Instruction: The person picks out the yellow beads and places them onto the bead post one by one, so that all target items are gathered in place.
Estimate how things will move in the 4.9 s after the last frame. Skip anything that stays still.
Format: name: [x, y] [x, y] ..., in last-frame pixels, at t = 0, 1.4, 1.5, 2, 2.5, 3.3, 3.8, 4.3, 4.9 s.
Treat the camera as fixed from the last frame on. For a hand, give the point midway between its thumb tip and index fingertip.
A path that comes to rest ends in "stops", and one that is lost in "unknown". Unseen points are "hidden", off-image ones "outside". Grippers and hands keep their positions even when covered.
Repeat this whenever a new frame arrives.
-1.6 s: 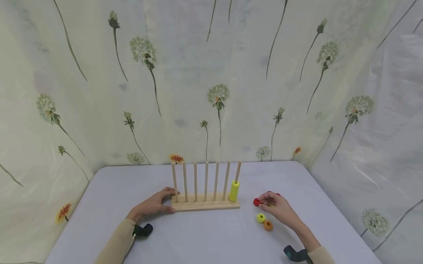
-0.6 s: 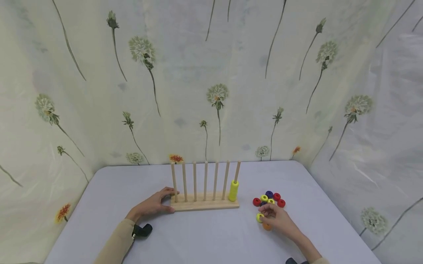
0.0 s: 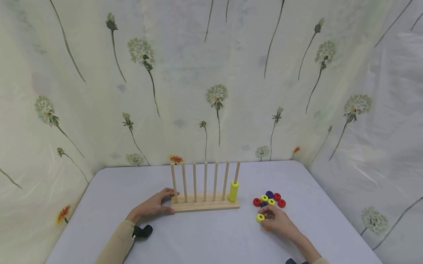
yellow bead: [260, 218] [255, 206] [255, 203] [253, 195] [253, 185] [250, 173] [247, 164] [242, 159] [241, 158]
right hand: [266, 214] [261, 202] [261, 200] [259, 192] [258, 184] [256, 170] [253, 162] [249, 158] [247, 157]

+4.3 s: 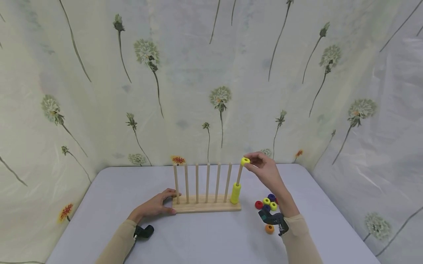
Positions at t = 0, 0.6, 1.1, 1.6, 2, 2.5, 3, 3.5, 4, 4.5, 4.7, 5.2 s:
yellow bead: [245, 161] [243, 160] [243, 161] [242, 162] [238, 182] stops
right hand: [252, 160] [250, 160] [249, 160] [248, 161] [247, 162] [247, 162] [249, 163] [254, 166] [263, 174] [270, 182] [272, 187] [278, 197]

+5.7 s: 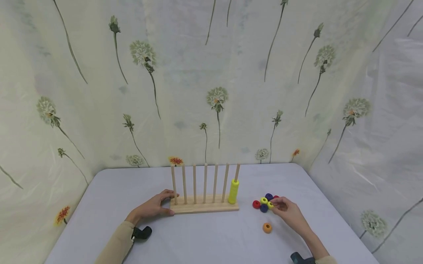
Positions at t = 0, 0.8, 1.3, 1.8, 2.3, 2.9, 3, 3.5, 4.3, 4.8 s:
yellow bead: [270, 205] [271, 205] [270, 204] [270, 204] [270, 204] [270, 204] [270, 204] [271, 203] [266, 198] [260, 195]
right hand: [277, 203] [279, 204] [278, 202] [277, 201] [277, 202] [277, 203] [276, 203] [277, 201] [271, 195] [265, 192]

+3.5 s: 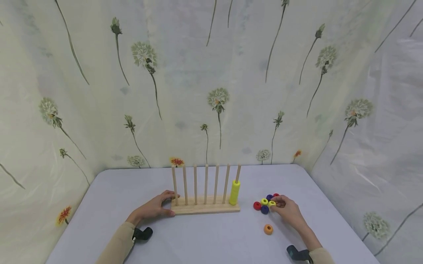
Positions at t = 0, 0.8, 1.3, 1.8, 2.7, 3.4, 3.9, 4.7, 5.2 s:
yellow bead: [272, 204] [267, 199] [261, 196] [255, 190] [249, 170] [245, 162] [242, 161] stops
right hand: [278, 202] [272, 197] [266, 193] [261, 187] [256, 168] [251, 161] [249, 160] stops

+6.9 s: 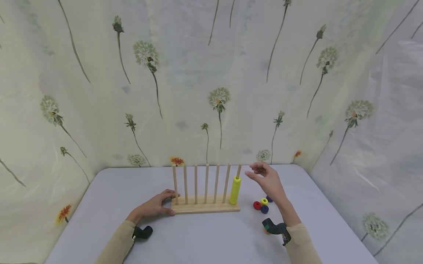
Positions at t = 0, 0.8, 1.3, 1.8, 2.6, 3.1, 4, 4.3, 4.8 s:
right hand: [256, 168] [269, 182] [272, 193] [273, 198] [273, 198] [271, 196] stops

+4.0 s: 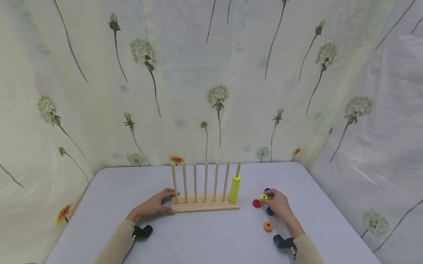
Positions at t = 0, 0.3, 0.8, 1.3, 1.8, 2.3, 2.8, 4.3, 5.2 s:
yellow bead: [264, 197] [264, 196] [264, 194] [263, 191] [260, 190] [258, 188] [255, 185] [247, 161] [241, 158]
right hand: [270, 195] [270, 195] [270, 193] [269, 190] [266, 187] [263, 185] [261, 183] [253, 159] [248, 157]

